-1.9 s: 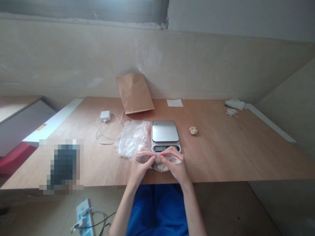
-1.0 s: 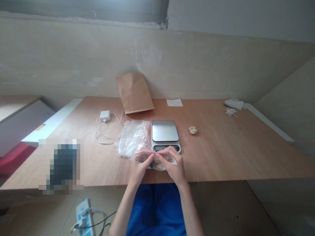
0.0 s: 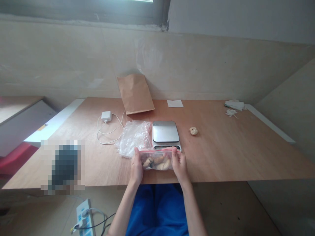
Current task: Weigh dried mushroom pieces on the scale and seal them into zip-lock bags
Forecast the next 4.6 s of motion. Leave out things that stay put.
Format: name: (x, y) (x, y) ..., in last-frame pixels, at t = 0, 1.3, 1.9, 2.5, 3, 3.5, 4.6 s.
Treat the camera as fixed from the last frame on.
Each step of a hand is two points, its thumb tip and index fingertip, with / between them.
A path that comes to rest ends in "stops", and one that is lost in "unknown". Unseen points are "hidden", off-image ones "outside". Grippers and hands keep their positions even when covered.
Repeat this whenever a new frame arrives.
filled zip-lock bag of mushrooms: (157, 160) hidden (202, 121) stops
brown kraft paper pouch: (136, 94) (136, 94) (136, 94) (136, 94) (137, 96) (143, 107) (153, 118)
pale round dried mushroom piece: (193, 131) (193, 131) (193, 131) (193, 133) (179, 127) (169, 130) hidden
stack of clear zip-lock bags: (135, 138) (135, 138) (135, 138) (135, 138) (140, 142) (141, 146) (141, 147)
left hand: (137, 147)/(149, 150) (142, 147)/(155, 153) (138, 147)/(148, 150) (136, 111)/(118, 103) (136, 116)/(128, 109) (135, 120)/(135, 118) (143, 113)/(146, 110)

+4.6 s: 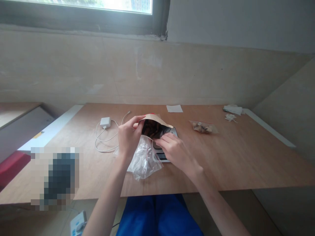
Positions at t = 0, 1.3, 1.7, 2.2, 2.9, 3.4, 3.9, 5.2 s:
brown kraft paper pouch: (154, 127) (152, 125) (151, 126) (155, 125) (146, 117) stops
golden-brown dried mushroom piece: hidden hidden hidden (191, 124) (155, 134) (156, 133) (157, 132) (152, 132)
dark dried mushroom piece: hidden hidden hidden (186, 134) (157, 143) (156, 143) (156, 143) (159, 140)
left hand: (143, 120)/(145, 117) (149, 126)/(151, 122) (146, 126)/(149, 122) (144, 117)/(145, 115) (135, 108)/(135, 108) (136, 109)/(136, 110) stops
right hand: (161, 143)/(154, 143) (157, 132)/(148, 126) (163, 136)/(157, 133) (188, 131)/(192, 125) (158, 136)/(156, 135) (159, 134)/(157, 135) (161, 135)/(159, 133) (164, 144)/(159, 142)

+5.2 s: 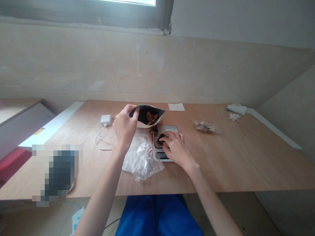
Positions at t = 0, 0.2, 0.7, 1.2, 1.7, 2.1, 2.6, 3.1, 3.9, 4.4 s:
brown kraft paper pouch: (149, 117) (149, 117) (149, 116) (149, 119) (150, 120) (153, 121) (154, 121) (154, 121) (157, 124) (158, 124)
golden-brown dried mushroom piece: (154, 130) (154, 131) (158, 128) (164, 127) (160, 129) stops
left hand: (137, 109)/(138, 110) (138, 109)/(137, 110) (137, 108)/(137, 110) (137, 111)/(138, 112) (138, 113)/(139, 113) (143, 116)/(143, 115) (150, 123)/(151, 119) (149, 123)/(151, 120) (146, 120)/(147, 117) (147, 120)/(148, 117)
right hand: (165, 143)/(161, 141) (158, 135)/(154, 130) (157, 129)/(157, 127) (165, 122)/(163, 123) (176, 118)/(171, 116) (158, 128)/(147, 127) (157, 126)/(153, 120) (161, 130)/(155, 123) (185, 143)/(184, 141) (181, 147)/(176, 146)

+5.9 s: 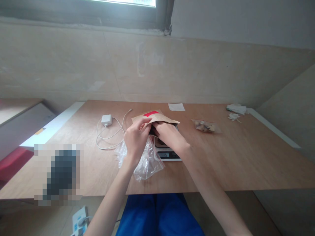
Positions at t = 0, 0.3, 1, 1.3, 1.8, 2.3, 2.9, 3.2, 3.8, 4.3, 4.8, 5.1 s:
brown kraft paper pouch: (155, 121) (149, 110) (144, 103) stops
dark dried mushroom piece: hidden (172, 139) (172, 139) (172, 139) (172, 139) (172, 139) (172, 139) (172, 139) (174, 141) (152, 141) (151, 142) (150, 143)
clear zip-lock bag with red seal: hidden hidden hidden hidden (142, 154) (145, 158) (143, 152) (139, 137) (145, 137) (146, 139) stops
left hand: (150, 123)/(150, 119) (140, 95)/(139, 93) (139, 106)/(125, 94) (140, 118)/(133, 109) (146, 155)/(147, 145) (145, 158)/(148, 147) (123, 148)/(129, 143) (125, 136)/(127, 132) (135, 137)/(135, 136) (136, 140)/(137, 137) (134, 140)/(136, 138) (134, 140)/(134, 139)
right hand: (156, 127)/(149, 123) (176, 120)/(165, 117) (174, 148)/(166, 147) (164, 154)/(159, 154) (152, 160)/(149, 160) (152, 153)/(161, 147) (168, 147)/(166, 146) (179, 142)/(176, 138) (172, 143)/(169, 144) (157, 131)/(155, 127) (161, 143)/(157, 138) (164, 140)/(160, 141)

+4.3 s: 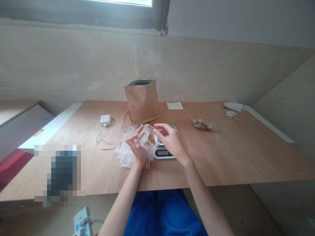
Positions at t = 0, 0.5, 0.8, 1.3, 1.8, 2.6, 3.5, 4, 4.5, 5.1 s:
pale round dried mushroom piece: (168, 128) (168, 128) (168, 128) (168, 128) (168, 128) (168, 128) (156, 129) (144, 139) (147, 152) (159, 160)
golden-brown dried mushroom piece: (159, 128) (159, 128) (159, 128) (158, 129) (158, 130) (144, 135) hidden hidden hidden hidden
dark dried mushroom piece: (162, 139) (162, 140) (166, 139) (144, 139) (145, 141) hidden hidden hidden hidden hidden
clear zip-lock bag with red seal: (145, 138) (146, 139) (146, 139) (145, 139) (145, 139) (143, 138) (145, 136) (146, 141) (151, 150) (161, 154)
left hand: (136, 139)/(137, 136) (134, 139)/(135, 137) (133, 139)/(134, 138) (133, 138)/(133, 138) (133, 138)/(133, 137) (133, 138)/(134, 136) (133, 136)/(135, 135) (131, 141)/(135, 139) (139, 152)/(134, 144) (143, 152)/(148, 144)
right hand: (156, 129)/(154, 126) (160, 141)/(156, 137) (164, 139)/(159, 139) (157, 124)/(154, 123) (159, 134)/(157, 128) (143, 130)/(145, 134) (154, 128)/(154, 128) (144, 137)/(144, 126) (153, 152)/(160, 138) (170, 155)/(175, 141)

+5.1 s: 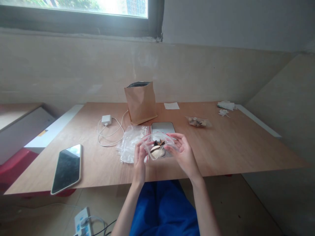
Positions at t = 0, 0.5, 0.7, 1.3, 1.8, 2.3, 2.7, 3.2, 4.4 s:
pale round dried mushroom piece: (157, 151) (155, 154) (152, 154) (157, 158) (158, 156) (154, 156) (157, 158) stops
clear zip-lock bag with red seal: (158, 147) (157, 149) (154, 152) (158, 156) (158, 150) (157, 156) (159, 157) stops
left hand: (142, 146)/(147, 139) (141, 146)/(144, 147) (136, 145)/(140, 151) (145, 147)/(148, 150) (144, 147)/(148, 149) (141, 147)/(142, 148) (144, 147)/(145, 151) (143, 147)/(144, 149) (147, 148)/(145, 149)
right hand: (165, 146)/(170, 135) (167, 143)/(164, 142) (168, 143)/(165, 145) (175, 147)/(169, 148) (166, 143)/(160, 140) (173, 144)/(169, 144) (176, 145)/(171, 145) (178, 145)/(171, 146) (174, 146)/(171, 145)

